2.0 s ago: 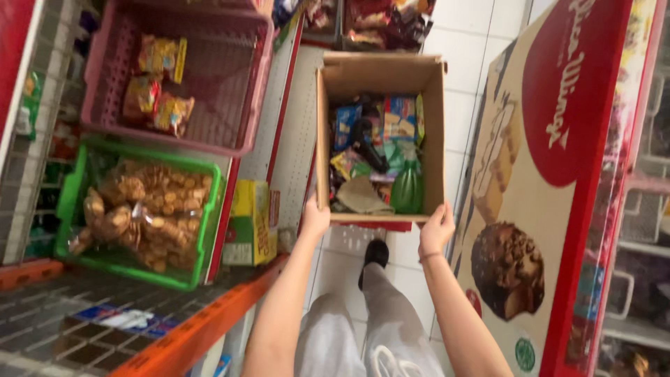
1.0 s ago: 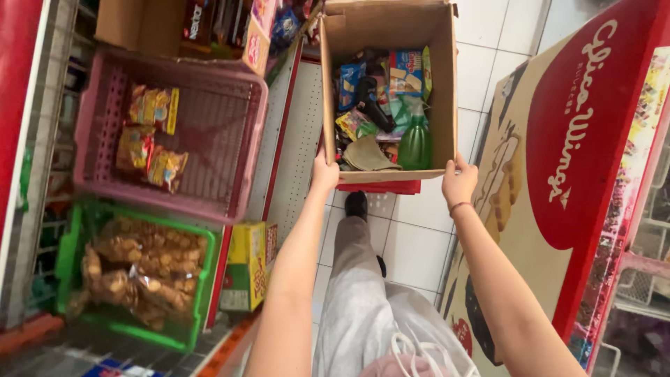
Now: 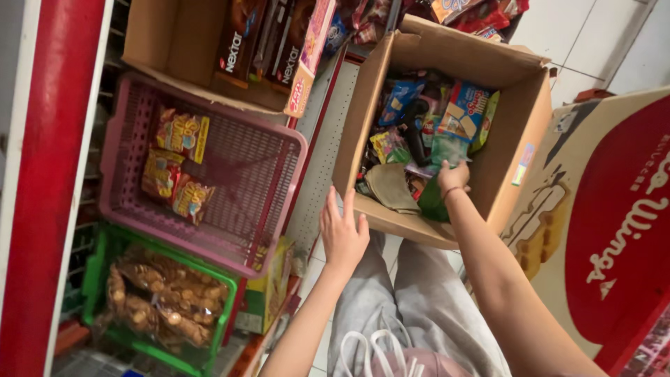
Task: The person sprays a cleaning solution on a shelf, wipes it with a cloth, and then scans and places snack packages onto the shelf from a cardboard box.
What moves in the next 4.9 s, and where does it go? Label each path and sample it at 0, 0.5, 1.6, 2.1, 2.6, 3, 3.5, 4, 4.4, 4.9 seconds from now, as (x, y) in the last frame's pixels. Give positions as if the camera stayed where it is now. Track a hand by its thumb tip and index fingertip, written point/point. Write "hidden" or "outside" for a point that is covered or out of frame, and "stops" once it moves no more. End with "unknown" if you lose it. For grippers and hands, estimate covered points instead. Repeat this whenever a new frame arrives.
green spray bottle: (439, 191) hidden hidden outside hidden hidden hidden hidden hidden hidden
left hand: (362, 218)/(349, 191) (332, 230)/(322, 190) unknown
right hand: (444, 158)/(460, 157) (368, 192)/(360, 173) outside outside outside outside outside outside unknown

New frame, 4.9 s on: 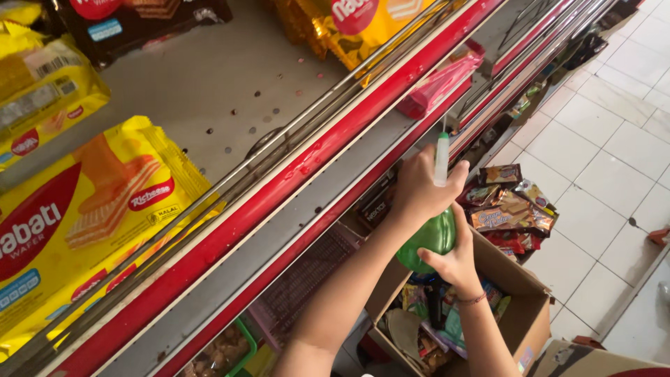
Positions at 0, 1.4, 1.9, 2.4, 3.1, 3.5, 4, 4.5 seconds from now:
green spray bottle: (431, 222) (305, 332) outside outside (117, 329) (256, 240) (384, 166) (469, 104)
left hand: (466, 163)/(446, 165) outside outside outside unknown
right hand: (419, 250)/(439, 200) outside/(249, 360) outside outside outside outside outside/(337, 276) (475, 236)/(552, 54)

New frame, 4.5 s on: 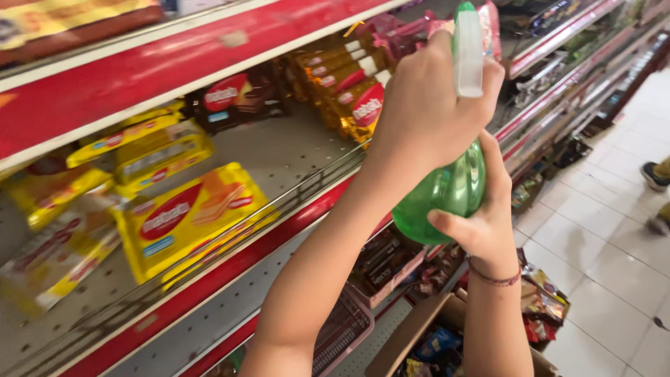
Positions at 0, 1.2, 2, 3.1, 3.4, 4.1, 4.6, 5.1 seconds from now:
green spray bottle: (445, 173) (428, 319) (408, 375) (421, 353) stops
folded khaki cloth: hidden (433, 344) outside (491, 332) (389, 345) (263, 351) (252, 364) outside
left hand: (490, 60)/(462, 62) (456, 294)/(444, 271) outside/(415, 345) outside/(471, 329) (377, 362)/(370, 322) (287, 333)/(286, 316) (290, 334)/(286, 313) outside
right hand: (433, 214)/(460, 126) (468, 343)/(477, 321) outside (487, 372)/(480, 352) (423, 354)/(414, 326) (335, 349)/(323, 340) (323, 333)/(317, 330) outside

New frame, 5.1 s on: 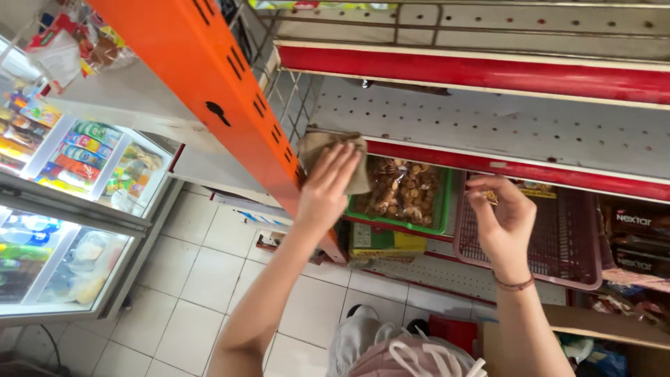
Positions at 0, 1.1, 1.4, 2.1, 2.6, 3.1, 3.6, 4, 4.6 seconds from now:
folded khaki cloth: (335, 160) (514, 174) outside outside outside outside outside (392, 161) (335, 160)
left hand: (337, 175)/(358, 156) (498, 200)/(527, 180) (623, 226)/(665, 200) outside outside outside (594, 222)/(632, 198) (384, 174)/(404, 154) (348, 172)/(323, 140)
right hand: (475, 195)/(471, 184) (580, 223)/(579, 212) outside outside outside outside (611, 243)/(607, 246) (461, 204)/(456, 196) (474, 191)/(468, 181)

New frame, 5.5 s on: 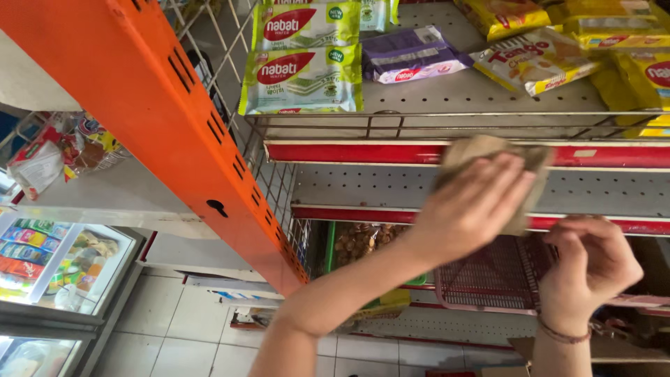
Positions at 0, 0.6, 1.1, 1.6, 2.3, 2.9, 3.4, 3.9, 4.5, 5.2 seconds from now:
folded khaki cloth: (494, 180) (430, 187) outside outside outside outside (484, 177) (297, 174) (397, 132) (287, 142)
left hand: (512, 197)/(528, 171) (446, 204)/(469, 176) outside outside outside outside (491, 193)/(511, 167) (298, 189)/(282, 157) (396, 144)/(411, 106) (331, 151)/(291, 108)
right hand: (571, 228)/(565, 223) (536, 218)/(532, 214) outside outside outside outside (610, 203)/(602, 205) (474, 189)/(470, 188) (443, 151)/(446, 98) (448, 154)/(446, 104)

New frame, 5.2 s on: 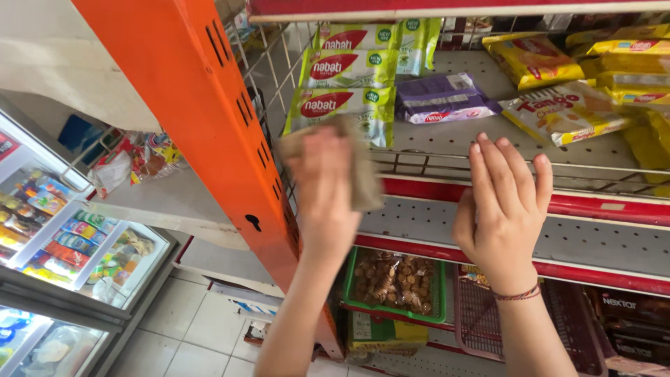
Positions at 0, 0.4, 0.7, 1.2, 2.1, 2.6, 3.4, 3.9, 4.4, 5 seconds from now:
folded khaki cloth: (333, 165) (473, 181) (637, 198) outside outside outside outside (446, 217) (331, 204) (571, 24)
left hand: (369, 177)/(341, 138) (477, 195)/(505, 159) (642, 215)/outside outside outside outside outside (461, 246)/(470, 206) (349, 201)/(314, 169) (570, 58)/outside
right hand: (475, 190)/(476, 147) (522, 205)/(533, 166) outside outside outside outside outside (545, 242)/(555, 230) (482, 218)/(491, 205) outside

